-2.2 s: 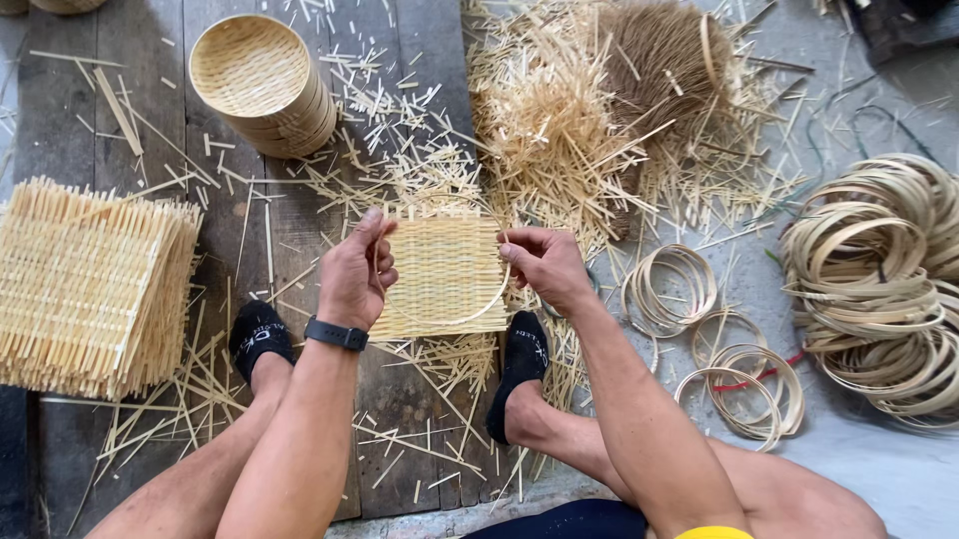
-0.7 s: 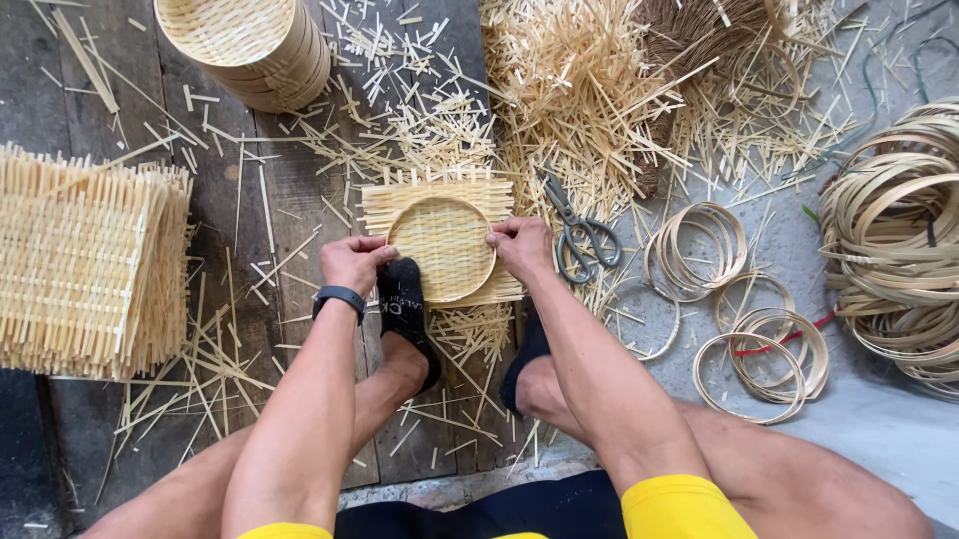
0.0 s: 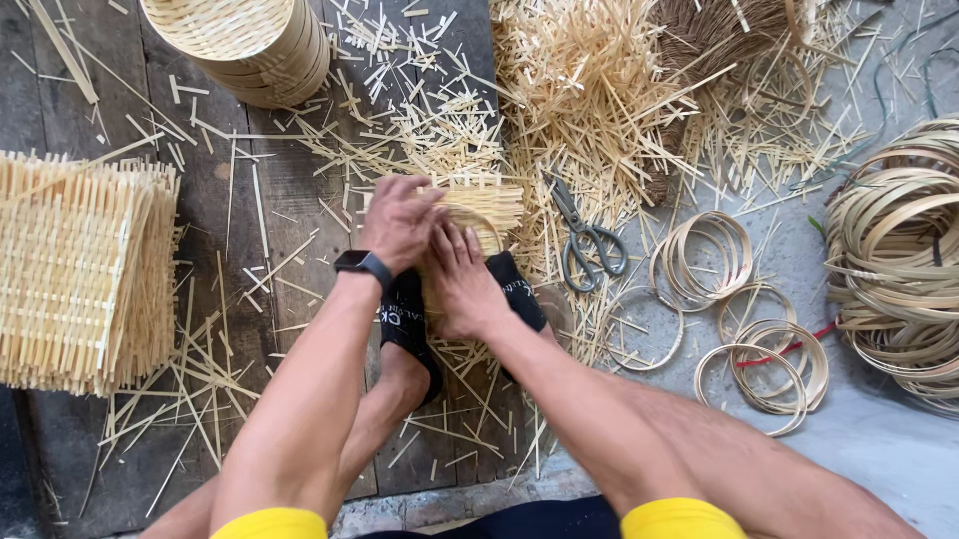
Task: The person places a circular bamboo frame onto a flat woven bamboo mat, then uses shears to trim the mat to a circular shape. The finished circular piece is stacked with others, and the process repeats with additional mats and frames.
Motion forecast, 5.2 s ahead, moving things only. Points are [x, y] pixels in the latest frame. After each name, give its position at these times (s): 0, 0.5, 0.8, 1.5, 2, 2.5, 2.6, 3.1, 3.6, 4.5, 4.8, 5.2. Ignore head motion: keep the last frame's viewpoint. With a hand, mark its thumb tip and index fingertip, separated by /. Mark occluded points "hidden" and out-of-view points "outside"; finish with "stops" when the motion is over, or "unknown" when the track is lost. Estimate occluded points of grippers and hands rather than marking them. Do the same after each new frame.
woven bamboo mat: [457, 247] [458, 249] [455, 257] [447, 271] [468, 246] [459, 248] [459, 248] [474, 253] stops
circular bamboo frame: [447, 260] [458, 250] [455, 256] hidden hidden hidden hidden hidden hidden [476, 251] stops
round wooden disc with block handle: [551, 310] [519, 297] [501, 291] [452, 272] [473, 244] [464, 247] [465, 247] [477, 250] stops
metal shears: [583, 240] [583, 240] [583, 240] [583, 240] [599, 248] [523, 280] [532, 275] [545, 260] [554, 257] [556, 245] [555, 251] [569, 255]
left hand: [430, 208]/[435, 193] [449, 200]/[453, 198] [446, 198]/[446, 204] [438, 323]/[454, 308] [499, 270]/[455, 209] [491, 276]/[446, 216] [487, 275]/[448, 216] [500, 276]/[451, 220] [493, 288]/[476, 219] [511, 277]/[491, 224] [508, 280]/[498, 227] [508, 283]/[504, 230]
right hand: [439, 305]/[428, 241] [453, 238]/[460, 197] [461, 195]/[472, 224] [605, 287]/[610, 273] [594, 285]/[601, 272] [509, 295]/[520, 316] [516, 295]/[526, 312] [561, 276]/[577, 264] [579, 259]/[587, 260] [573, 259]/[593, 245] [586, 257]/[590, 260] [583, 274]/[610, 257]

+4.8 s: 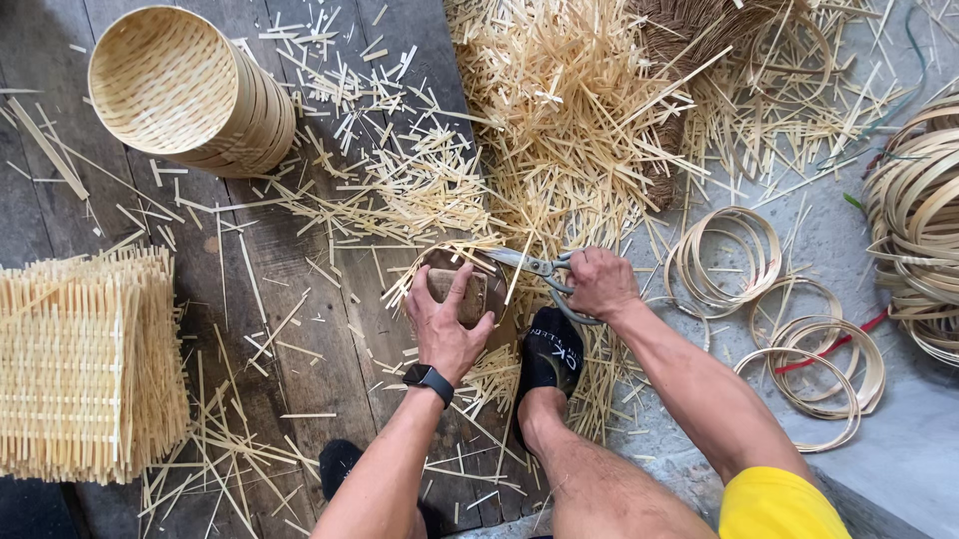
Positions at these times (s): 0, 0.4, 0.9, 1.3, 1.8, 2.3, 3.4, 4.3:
woven bamboo mat: [456, 293] [457, 294] [460, 294] [450, 298] [454, 291] [450, 303] [449, 300] [481, 305]
circular bamboo frame: [456, 293] [457, 294] [460, 294] [450, 298] [454, 291] [450, 303] [449, 300] [481, 305]
round wooden disc with block handle: [457, 292] [459, 294] [461, 294] [452, 297] [459, 294] [453, 303] [452, 302] [481, 308]
metal shears: [544, 269] [556, 275] [544, 270] [543, 267] [536, 260] [525, 265] [542, 263] [595, 249]
left hand: [489, 318]/[470, 268] [490, 322]/[477, 271] [488, 332]/[488, 281] [491, 322]/[441, 266] [471, 333]/[470, 277] [473, 331]/[470, 267] [454, 345]/[475, 284] [467, 266]/[453, 257]
right hand: [579, 271]/[583, 273] [574, 293]/[602, 271] [568, 280]/[582, 269] [567, 274]/[584, 262] [555, 271]/[572, 259] [546, 281]/[560, 261] [569, 270]/[576, 267] [510, 268]/[517, 271]

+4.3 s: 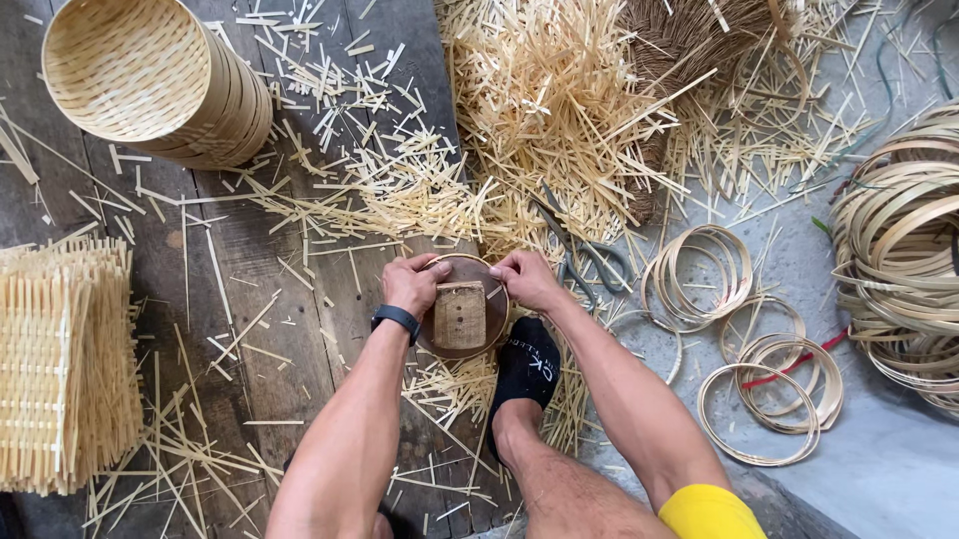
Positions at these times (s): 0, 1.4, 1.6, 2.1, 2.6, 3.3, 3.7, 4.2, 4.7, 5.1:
woven bamboo mat: [460, 305] [432, 297] [405, 293] [405, 286] [370, 306] [83, 84] [95, 73] [98, 73] [105, 87] [105, 87]
circular bamboo frame: [460, 305] [432, 296] [406, 291] [408, 287] [371, 305] [90, 82] [101, 72] stops
round wooden disc with block handle: [460, 308] [431, 298] [422, 298] [426, 312] [481, 341] [473, 351] [477, 348] [473, 346] [414, 336] [417, 325]
woven bamboo mat: [42, 365] [42, 365] [42, 365] [42, 365] [42, 365] [42, 365] [42, 365] [42, 365] [42, 365] [2, 361]
left hand: [447, 266]/[433, 256] [419, 342]/[425, 337] [384, 339]/[382, 322] [370, 290]/[388, 288] [438, 323]/[398, 295] [94, 151]/[131, 147] [111, 144]/[135, 142] [143, 152]/[114, 113] [370, 321]/[368, 302] [66, 392]/outside
right hand: [490, 270]/[497, 272] [467, 319]/[467, 328] [477, 309]/[489, 282] [428, 334]/[454, 285] [501, 349]/[495, 308] [494, 361]/[490, 316] [500, 359]/[494, 314] [499, 356]/[493, 313] [443, 318]/[441, 312] [475, 332]/[462, 341]

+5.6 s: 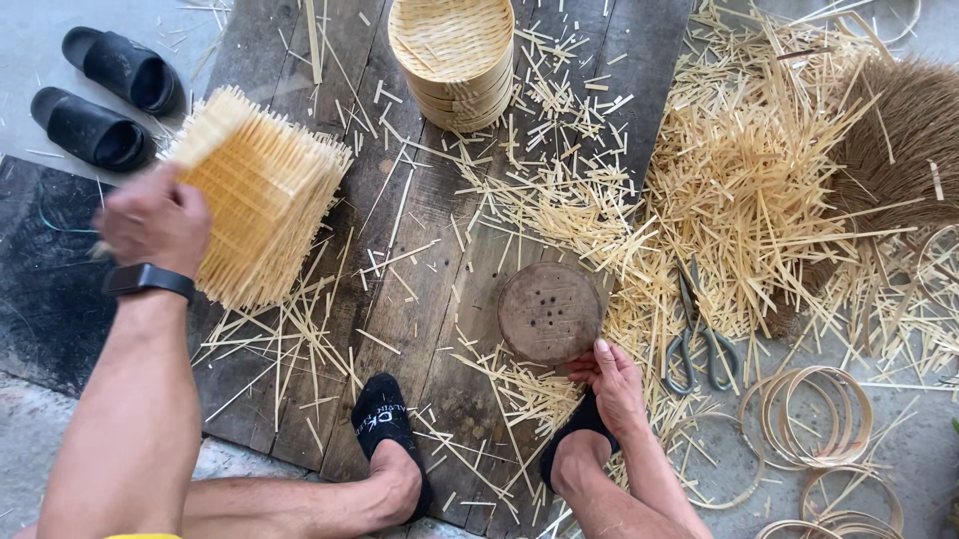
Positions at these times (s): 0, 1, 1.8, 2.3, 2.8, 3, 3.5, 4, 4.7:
woven bamboo mat: [195, 162] [547, 307] [583, 301] [564, 300] [553, 308] [555, 306] [568, 290] stops
small bunch of bamboo rings: [808, 418] [808, 418] [808, 418] [808, 418] [808, 418] [808, 418] [808, 418] [824, 421] [752, 480]
left hand: [181, 190]/[194, 168] [500, 299]/[491, 284] [553, 348]/[575, 288] [543, 346]/[570, 301] [545, 338]/[564, 302] [545, 337]/[566, 301] [562, 357]/[584, 294] [579, 342]/[582, 284] [637, 413]/[651, 365]
right hand: [602, 346]/[584, 349] [595, 320]/[603, 310] [706, 396]/[706, 395] [606, 341]/[615, 344] [599, 344]/[602, 349] [608, 345]/[610, 348] [805, 427]/[819, 432] [842, 454]/[844, 439] [829, 466]/[818, 470]

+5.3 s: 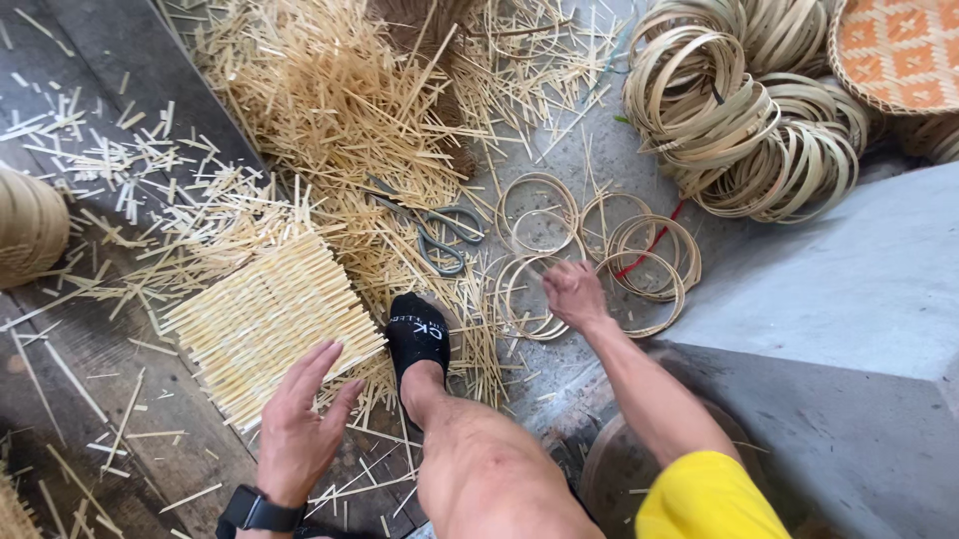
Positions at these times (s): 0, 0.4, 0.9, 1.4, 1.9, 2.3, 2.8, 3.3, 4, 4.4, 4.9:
circular bamboo frame: [536, 296] [376, 340] [285, 469] [180, 392] [213, 359] [220, 372] [227, 372] [233, 342] [270, 322] [278, 321] [282, 324]
left hand: [359, 382]/[338, 340] [316, 344]/[303, 307] [42, 413]/[163, 453] outside/[40, 406] [56, 394]/[101, 381] [92, 379]/[123, 393] [102, 385]/[126, 417] [156, 371]/[147, 369] [221, 349]/[208, 345] [228, 351]/[214, 344] [231, 355]/[218, 350]
right hand: [540, 286]/[542, 281] [345, 305]/[331, 280] [160, 454]/[170, 438] [236, 276]/[221, 309] [275, 274]/[255, 303] [267, 280]/[252, 302] [264, 274]/[283, 307] [289, 299]/[296, 287] [316, 287]/[319, 277] [321, 288]/[324, 278] [323, 288]/[328, 280]

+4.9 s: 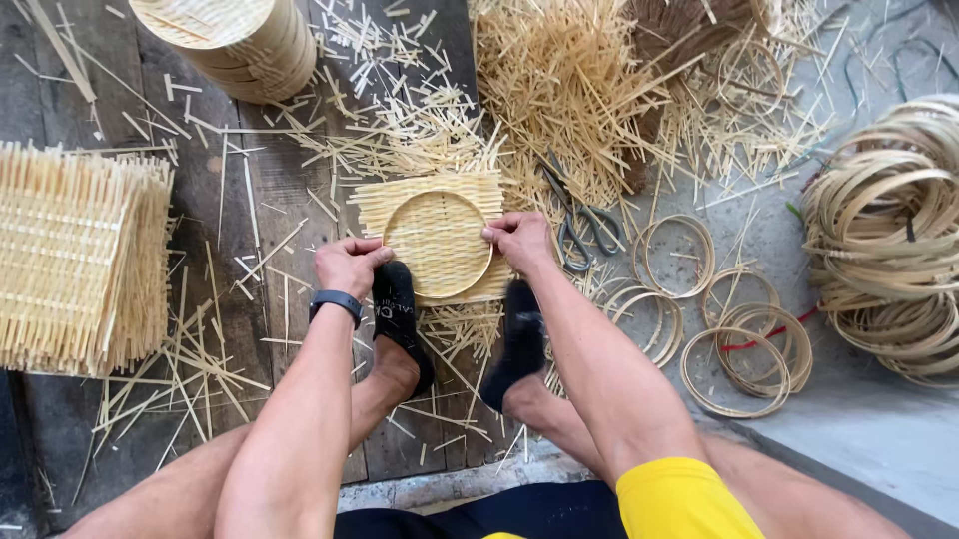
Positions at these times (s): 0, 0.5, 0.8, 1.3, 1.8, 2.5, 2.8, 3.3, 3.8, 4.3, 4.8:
round wooden disc with block handle: hidden hidden hidden hidden [549, 293] [459, 260] [455, 246] [450, 258] [479, 251] [472, 251] [459, 246]
metal shears: [578, 219] [578, 219] [578, 219] [578, 219] [578, 219] [580, 229] [614, 244] [591, 195] [544, 243] [550, 242] [545, 235]
woven bamboo mat: [432, 237] [441, 236] [464, 226] [451, 245] [453, 251] [465, 251] [462, 231] [457, 247] [483, 240] [476, 240] [463, 235]
circular bamboo frame: [437, 246] [441, 256] [457, 247] [452, 253] [453, 253] hidden hidden hidden [480, 246] [473, 246] [460, 242]
heap of bamboo offcuts: [557, 87] [557, 87] [557, 87] [557, 87] [557, 87] [557, 87] [557, 87] [593, 66] [580, 83] stops
left hand: [387, 251]/[378, 241] [412, 207]/[413, 192] [441, 197]/[442, 190] [435, 194]/[438, 199] [452, 222]/[440, 212] [476, 295]/[452, 245] [486, 276]/[464, 210] [476, 284]/[434, 223] [491, 287]/[487, 220] [469, 289]/[493, 229] [480, 284]/[469, 208]
right hand: [486, 232]/[491, 227] [447, 285]/[442, 216] [429, 273]/[422, 230] [448, 194]/[451, 203] [510, 165]/[514, 181] [586, 260]/[606, 231] [623, 280]/[616, 265] [578, 215]/[591, 224] [563, 255]/[581, 247] [576, 246]/[585, 246] [572, 238]/[583, 241]

